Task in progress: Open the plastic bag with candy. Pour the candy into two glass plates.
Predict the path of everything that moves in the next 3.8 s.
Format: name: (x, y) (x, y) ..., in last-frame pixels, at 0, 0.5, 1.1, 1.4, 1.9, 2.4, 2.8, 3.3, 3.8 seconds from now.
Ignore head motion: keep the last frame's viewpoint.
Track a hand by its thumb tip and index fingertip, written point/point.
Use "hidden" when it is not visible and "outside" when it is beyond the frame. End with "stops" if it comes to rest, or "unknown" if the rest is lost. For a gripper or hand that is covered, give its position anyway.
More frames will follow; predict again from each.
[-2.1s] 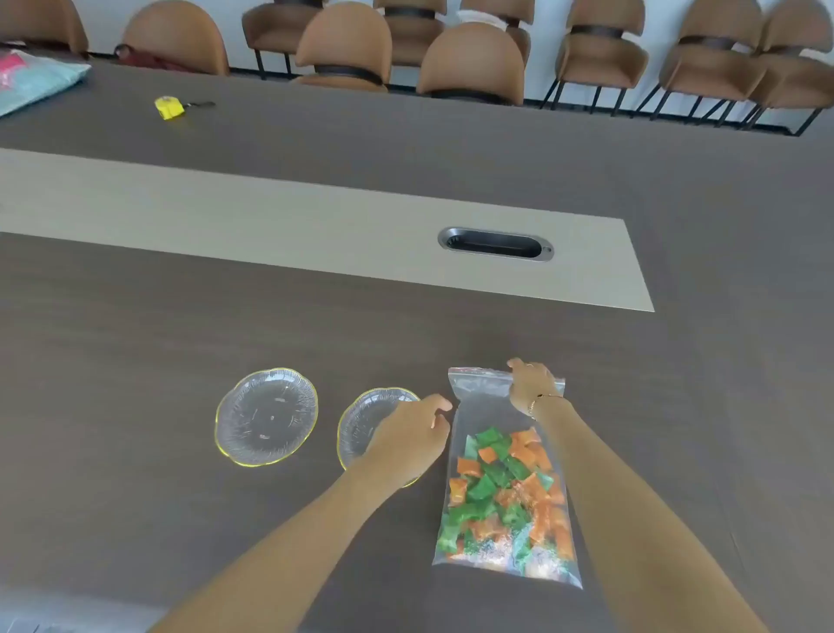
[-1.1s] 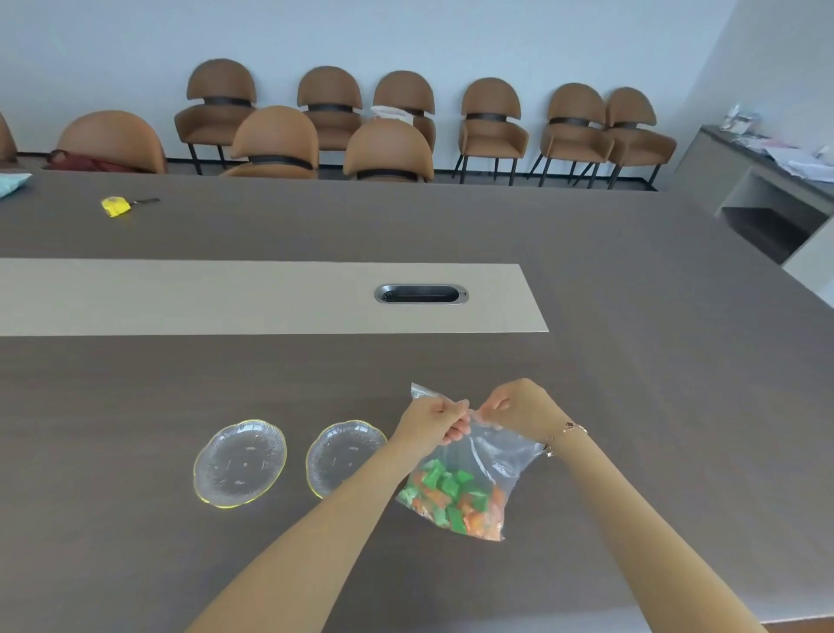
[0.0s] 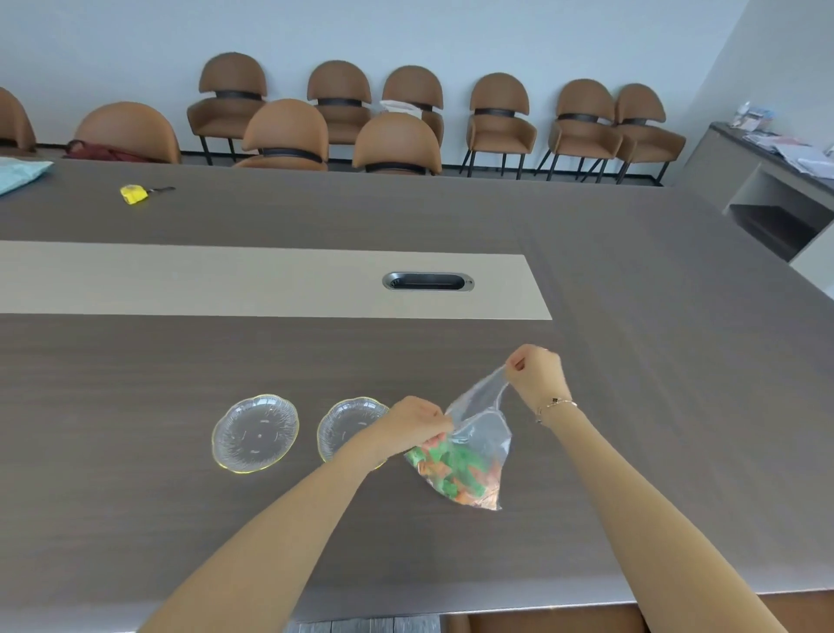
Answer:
clear plastic zip candy bag: (469, 446) (469, 438) (418, 422) (396, 458) (378, 451) (373, 451) (372, 457) (374, 450) (373, 430)
left hand: (445, 426)/(440, 435) (444, 396)/(448, 416) (437, 411)/(422, 409) (396, 462)/(401, 467) (384, 449)/(394, 464) (376, 457)/(379, 474) (373, 467)/(377, 469) (366, 448)/(377, 449) (356, 419)/(366, 424)
right hand: (520, 369)/(511, 376) (454, 473)/(485, 452) (435, 389)/(430, 410) (409, 428)/(412, 451) (402, 434)/(406, 445) (368, 445)/(392, 460) (378, 451)/(392, 460) (375, 435)/(379, 437) (364, 404)/(377, 413)

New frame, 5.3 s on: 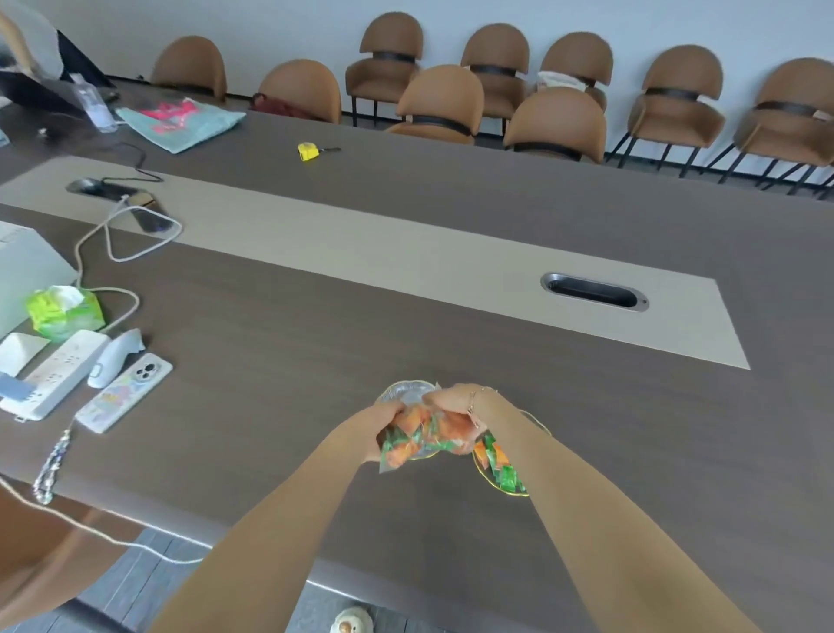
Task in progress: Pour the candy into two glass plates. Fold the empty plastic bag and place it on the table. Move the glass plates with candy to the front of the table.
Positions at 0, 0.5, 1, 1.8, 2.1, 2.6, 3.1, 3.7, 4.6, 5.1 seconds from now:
clear plastic zip candy bag: (421, 429) (420, 418) (427, 401) (421, 365) (389, 329) (349, 393) (341, 396) (305, 381) stops
gold-rimmed glass plate: (408, 405) (408, 405) (408, 405) (408, 405) (408, 405) (408, 405) (408, 405) (411, 418) (434, 340) (447, 259)
gold-rimmed glass plate: (508, 459) (508, 459) (508, 459) (508, 459) (508, 459) (508, 459) (508, 459) (510, 449) (525, 361) (516, 275)
left hand: (401, 412)/(410, 424) (418, 402)/(415, 404) (423, 374)/(410, 387) (379, 325)/(382, 334) (329, 316)/(330, 330) (271, 426)/(297, 400) (295, 427)/(312, 389) (375, 412)/(369, 408) (405, 359)/(404, 350) (423, 276)/(419, 266)
right hand: (420, 400)/(432, 412) (417, 397)/(428, 403) (447, 383)/(449, 391) (454, 354)/(443, 356) (398, 322)/(404, 333) (312, 417)/(332, 383) (307, 426)/(317, 390) (554, 458)/(561, 456) (564, 382)/(558, 380) (539, 300)/(535, 296)

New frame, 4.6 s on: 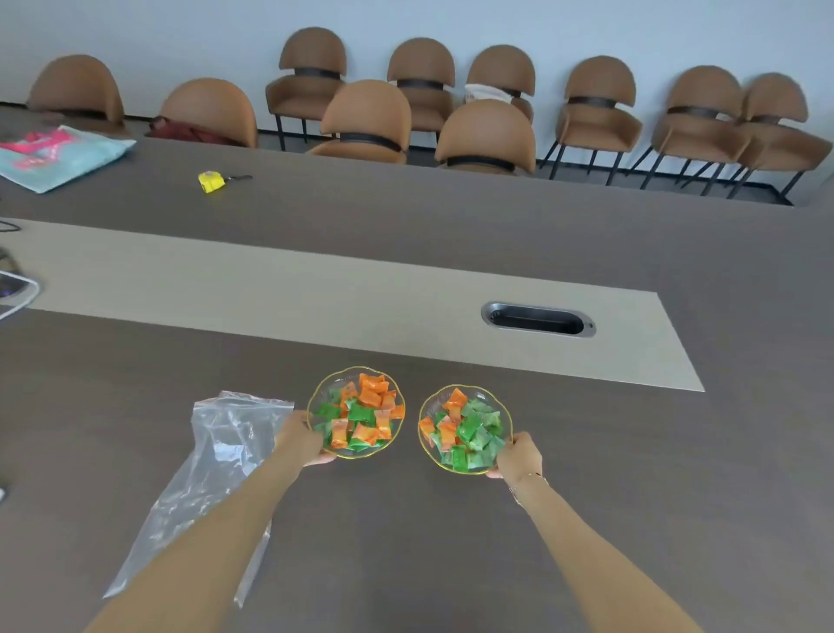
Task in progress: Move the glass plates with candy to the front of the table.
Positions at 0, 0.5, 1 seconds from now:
gold-rimmed glass plate: (356, 412) (372, 302) (376, 304)
gold-rimmed glass plate: (465, 428) (452, 316) (456, 315)
left hand: (323, 439)/(321, 427) (347, 322)/(341, 310) (356, 321)/(356, 314)
right hand: (513, 448)/(506, 444) (480, 340)/(475, 335) (480, 334)/(478, 336)

